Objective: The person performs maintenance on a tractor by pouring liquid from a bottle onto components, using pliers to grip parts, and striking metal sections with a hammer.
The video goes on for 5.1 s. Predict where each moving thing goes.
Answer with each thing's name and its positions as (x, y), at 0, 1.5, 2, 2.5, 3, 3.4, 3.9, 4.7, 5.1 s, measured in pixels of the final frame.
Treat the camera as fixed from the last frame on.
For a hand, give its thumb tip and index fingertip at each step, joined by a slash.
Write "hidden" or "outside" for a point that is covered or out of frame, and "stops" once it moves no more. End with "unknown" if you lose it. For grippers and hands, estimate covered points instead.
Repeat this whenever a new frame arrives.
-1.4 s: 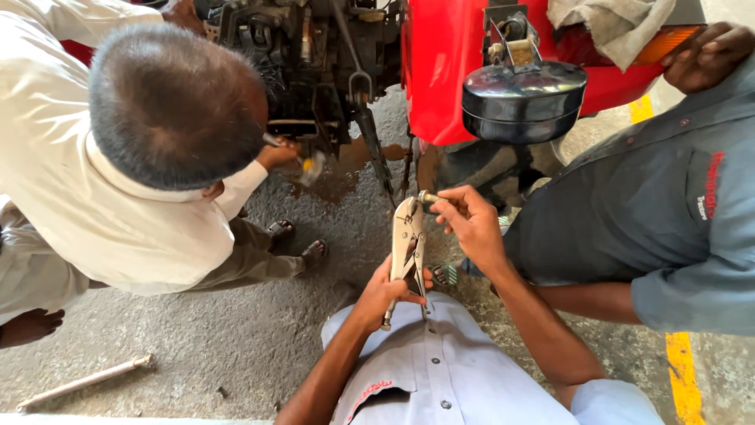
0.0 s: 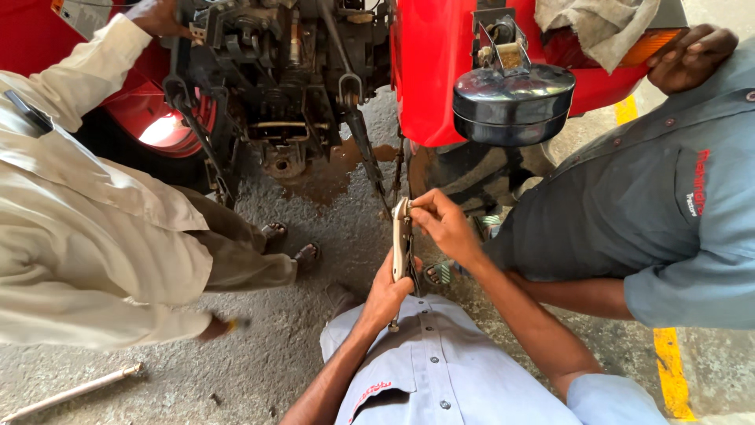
silver locking pliers: (402, 246) (407, 236) (392, 235) (384, 226) (373, 243) (384, 267) (354, 250) (311, 224) (320, 168)
small metal pin: (412, 207) (416, 195) (387, 152) (387, 152) (387, 152) (387, 152) hidden hidden hidden
left hand: (405, 283)/(414, 258) (413, 272)/(408, 230) (401, 275)/(407, 234) (404, 252)/(401, 220) (395, 248)/(386, 229) (412, 258)/(411, 255) (387, 248)/(378, 237) (318, 211)/(298, 184) (340, 167)/(301, 136)
right hand: (415, 213)/(414, 209) (421, 203)/(424, 198) (418, 194)/(412, 188) (424, 257)/(410, 263) (400, 293)/(388, 265) (401, 283)/(397, 262) (370, 266)/(371, 235) (310, 233)/(306, 213) (328, 192)/(323, 181)

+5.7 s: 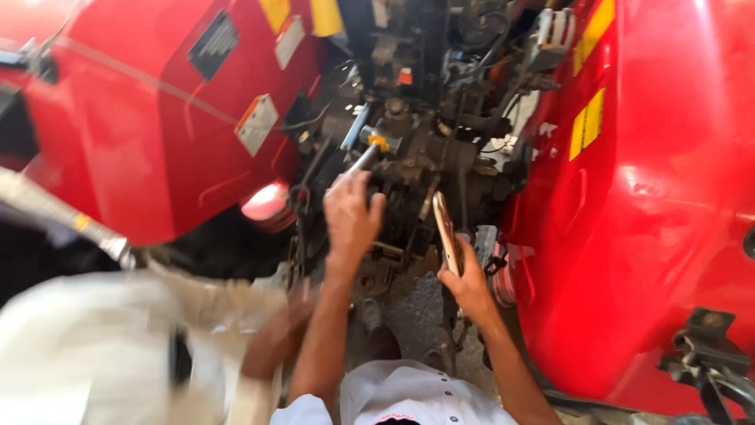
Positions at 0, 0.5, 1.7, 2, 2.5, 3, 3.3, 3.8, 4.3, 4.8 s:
silver locking pliers: (447, 235) (431, 155) (422, 154) (422, 158) (430, 172) stops
steel hammer with yellow collar: (368, 156) (371, 137) (368, 148) (370, 147) (357, 160) (327, 211) (334, 251) (385, 243) (385, 249) (383, 242)
left hand: (379, 198)/(364, 176) (356, 171)/(358, 167) (357, 172)/(365, 167) (363, 169)/(370, 166) (322, 202)/(332, 194) (259, 197)/(264, 192) (339, 125)/(350, 107) (377, 157)/(388, 131) (377, 162)/(387, 147) (378, 155)/(384, 143)
right hand: (442, 271)/(455, 235) (418, 173)/(441, 144) (401, 165)/(433, 139) (403, 170)/(436, 143) (387, 161)/(375, 158) (328, 186)/(326, 192) (323, 217)/(324, 223) (370, 226)/(375, 227) (374, 238)/(382, 238) (368, 222)/(369, 224)

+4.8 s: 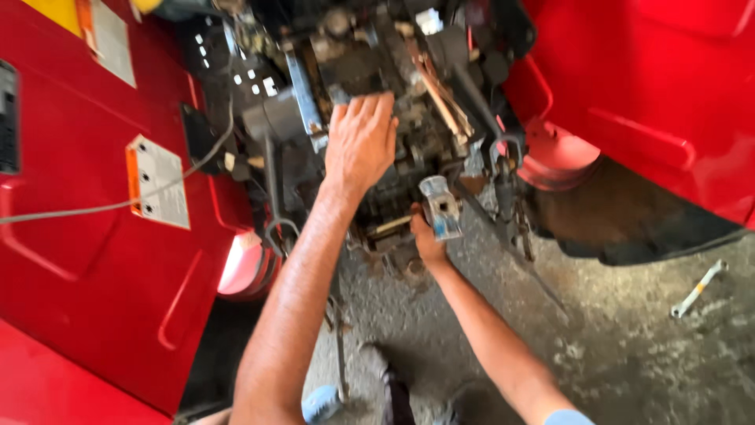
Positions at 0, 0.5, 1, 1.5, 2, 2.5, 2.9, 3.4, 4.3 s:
steel hammer with yellow collar: (439, 213) (452, 232) (433, 213) (445, 207) (448, 224) (477, 226) (469, 186) (481, 174) (482, 175)
left hand: (394, 121)/(389, 97) (401, 119)/(395, 101) (400, 121)/(394, 106) (404, 122)/(396, 108) (402, 120)/(395, 109) (410, 123)/(404, 107) (422, 118)/(415, 98) (431, 116)/(423, 97) (431, 116)/(423, 97)
right hand: (410, 207)/(414, 209) (445, 222)/(447, 231) (427, 218)/(439, 224) (437, 223)/(446, 226) (435, 235)/(445, 239) (456, 232)/(463, 233) (458, 199)/(466, 196) (471, 199)/(476, 186) (476, 202)/(482, 192)

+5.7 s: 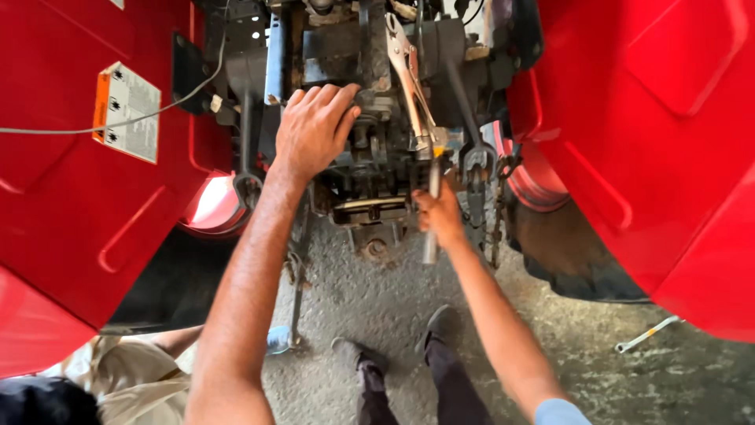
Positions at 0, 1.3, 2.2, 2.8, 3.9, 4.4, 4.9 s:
steel hammer with yellow collar: (435, 177) (459, 177) (485, 189) (387, 259) (297, 220) stops
left hand: (357, 109)/(353, 88) (356, 112)/(353, 91) (358, 114)/(355, 93) (338, 110)/(335, 78) (294, 218)/(311, 224) (309, 216)/(322, 224) (301, 217)/(319, 223)
right hand: (421, 196)/(427, 192) (426, 188)/(434, 189) (447, 198)/(452, 199) (376, 282)/(386, 279) (280, 230)/(290, 227) (284, 229)/(295, 225) (284, 238)/(299, 216)

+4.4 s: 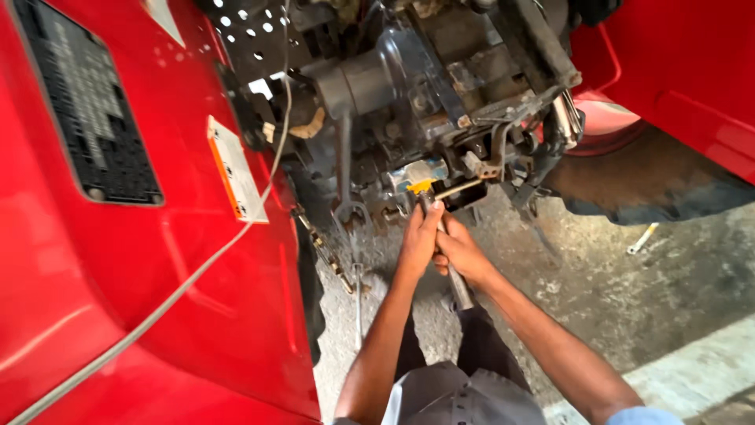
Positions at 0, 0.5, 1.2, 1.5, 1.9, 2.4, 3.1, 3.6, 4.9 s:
steel hammer with yellow collar: (431, 210) (428, 211) (423, 226) (399, 218) (397, 219) (398, 231) (445, 226) (452, 260) (577, 341)
left hand: (435, 207)/(438, 210) (431, 210)/(436, 210) (429, 212)/(426, 206) (410, 214)/(417, 215) (400, 217)/(407, 221) (401, 220)/(410, 219) (453, 223)/(459, 228) (468, 249)/(473, 249) (580, 355)/(570, 348)
right hand: (429, 229)/(423, 220) (432, 237)/(425, 210) (425, 241)/(423, 227) (414, 247)/(404, 221) (411, 247)/(402, 222) (414, 261)/(404, 236) (451, 258)/(455, 229) (460, 301)/(460, 265) outside

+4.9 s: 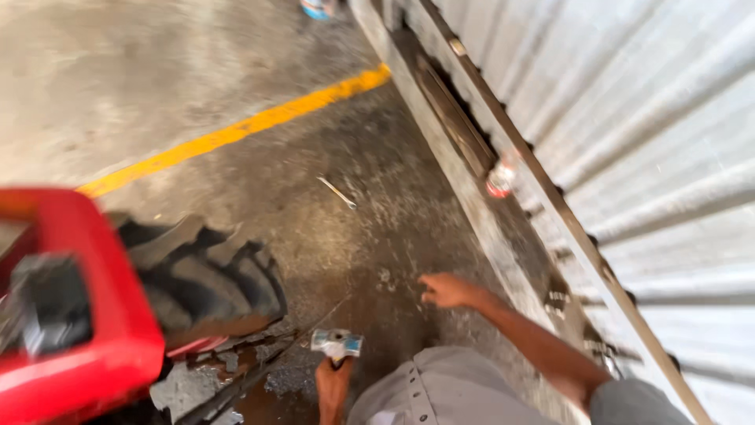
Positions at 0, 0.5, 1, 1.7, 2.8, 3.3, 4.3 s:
steel hammer with yellow collar: (336, 355) (338, 269) (364, 244) (380, 319) outside outside outside
clear plastic bottle with red label: (504, 177) (504, 177) (484, 218) (465, 229) (241, 423) outside outside
left hand: (349, 354)/(345, 358) (351, 269)/(350, 275) (377, 238)/(377, 245) (388, 302)/(390, 305) outside outside outside
right hand: (423, 298)/(420, 281) (466, 209)/(471, 207) (476, 193)/(477, 175) (447, 203)/(438, 202) outside outside outside

